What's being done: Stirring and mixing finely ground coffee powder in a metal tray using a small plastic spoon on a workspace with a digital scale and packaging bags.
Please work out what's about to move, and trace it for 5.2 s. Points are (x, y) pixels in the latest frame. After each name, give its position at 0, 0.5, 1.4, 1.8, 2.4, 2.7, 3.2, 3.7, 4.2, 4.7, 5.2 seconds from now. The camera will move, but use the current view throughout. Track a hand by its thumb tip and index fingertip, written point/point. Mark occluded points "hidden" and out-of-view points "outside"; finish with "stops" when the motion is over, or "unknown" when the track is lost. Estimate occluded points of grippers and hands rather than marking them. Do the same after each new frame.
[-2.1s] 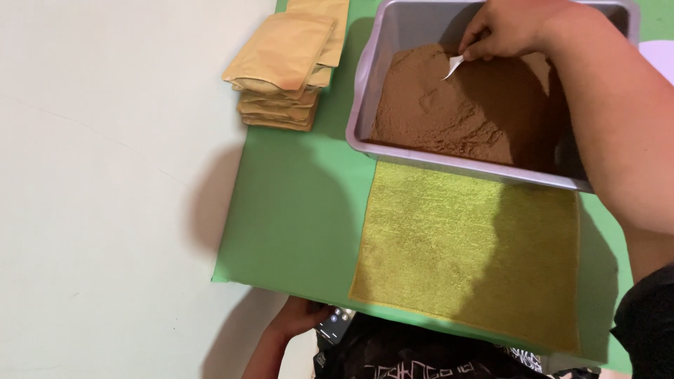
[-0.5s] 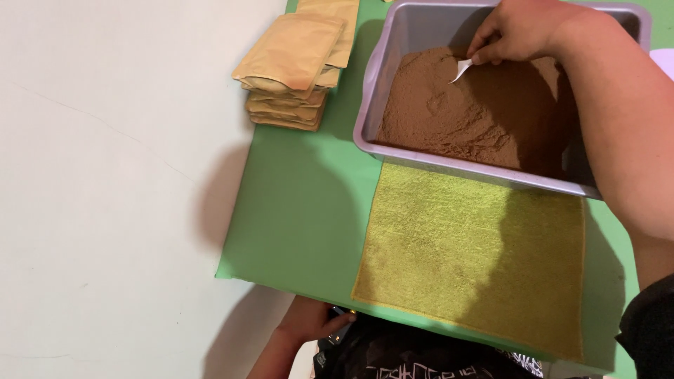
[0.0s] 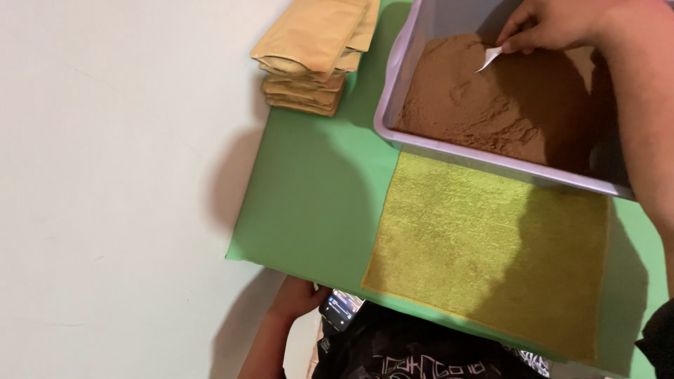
left hand: (330, 284)/(331, 271) (329, 322)/(331, 301) (331, 304)/(319, 301) (334, 301)/(323, 297) (327, 321)/(328, 307) (332, 311)/(328, 297) (329, 326)/(330, 306) (334, 316)/(334, 297) (331, 327)/(334, 304) (340, 288)/(338, 292) (363, 305)/(351, 269)

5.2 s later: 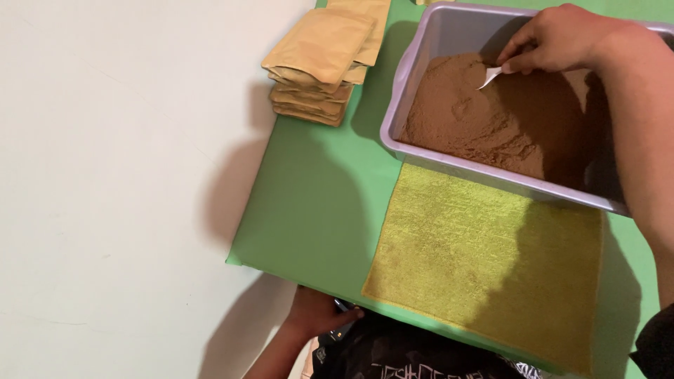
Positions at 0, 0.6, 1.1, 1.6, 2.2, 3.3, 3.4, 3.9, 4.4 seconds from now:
small white plastic spoon: (494, 73) (493, 73) (490, 72) (503, 60) (466, 71) (467, 80) (469, 80) (505, 82) (505, 82)
black smartphone: (342, 319) (358, 312) (358, 309) hidden hidden hidden hidden hidden hidden
left hand: (359, 314)/(348, 277) (369, 309)/(357, 305) (371, 330)/(361, 322) unknown
right hand: (508, 70)/(500, 67) (507, 70)/(497, 66) (504, 69)/(495, 63) (520, 63)/(528, 60) (488, 71)/(485, 78) (498, 71)/(497, 83) (498, 78)/(495, 91) (488, 186)/(507, 111) (464, 256)/(464, 207)

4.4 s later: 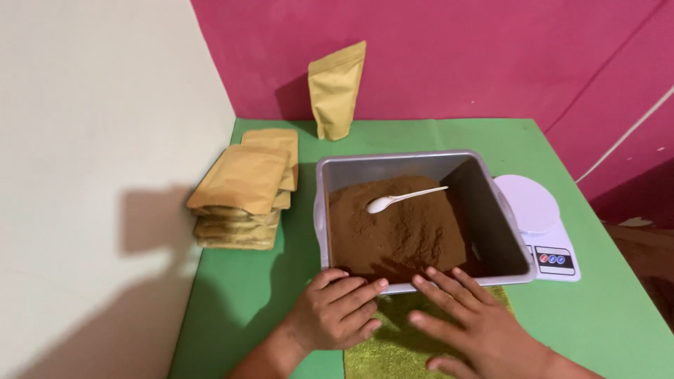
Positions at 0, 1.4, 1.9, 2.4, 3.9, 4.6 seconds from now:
left hand: (381, 318)/(372, 306) (375, 301)/(388, 286) (395, 329)/(409, 305) (377, 316)/(397, 288) (385, 308)/(403, 289) (388, 308)/(401, 290)
right hand: (428, 366)/(419, 321) (416, 313)/(393, 309) (425, 331)/(401, 306) (476, 368)/(461, 283) (418, 211)/(424, 208) (374, 207)/(378, 207)

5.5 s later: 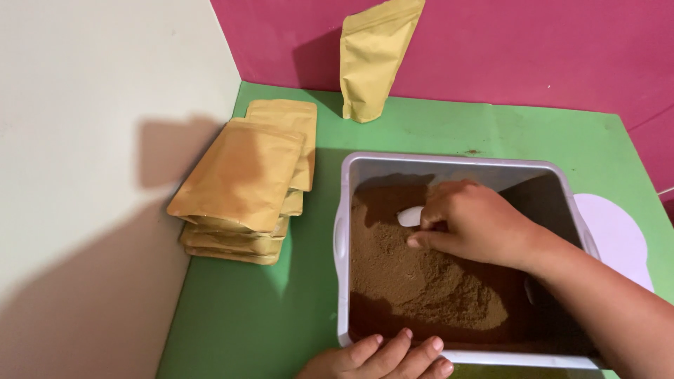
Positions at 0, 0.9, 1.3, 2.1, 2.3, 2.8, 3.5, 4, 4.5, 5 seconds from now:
left hand: (433, 372)/(442, 360) (429, 372)/(446, 360) (435, 373)/(446, 363) (436, 377)/(447, 361) (347, 372)/(363, 364) outside/(352, 328) outside/(356, 327) (337, 374)/(357, 333) (355, 339)/(368, 326) (358, 335)/(364, 317)
right hand: (414, 250)/(423, 244) (409, 237)/(410, 233) (391, 238)/(397, 237) (374, 243)/(373, 247) (382, 243)/(383, 240) (357, 297)/(370, 291) (423, 223)/(422, 226) (387, 223)/(386, 219) (381, 211)/(388, 210) (399, 228)/(410, 224)

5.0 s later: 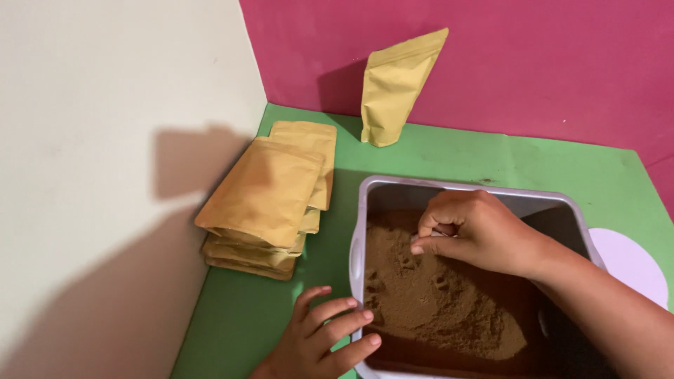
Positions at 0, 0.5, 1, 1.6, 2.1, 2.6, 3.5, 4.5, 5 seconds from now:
small white plastic spoon: (442, 235) (442, 235) (442, 235) (442, 235) (442, 235) (442, 235) (442, 235) (448, 250) (485, 235)
left hand: (369, 354)/(376, 337) (360, 364)/(374, 334) outside/(376, 335) outside/(375, 333) outside/(375, 334) outside/(374, 332) outside/(371, 329) outside/(381, 336) outside/(383, 335)
right hand: (413, 250)/(424, 248) (412, 246)/(429, 245) (408, 243)/(411, 244) (396, 233)/(413, 236) (400, 234)/(415, 236) (419, 247)/(410, 245) (435, 228)/(444, 237) (473, 238)/(472, 234) (517, 226)/(497, 213)

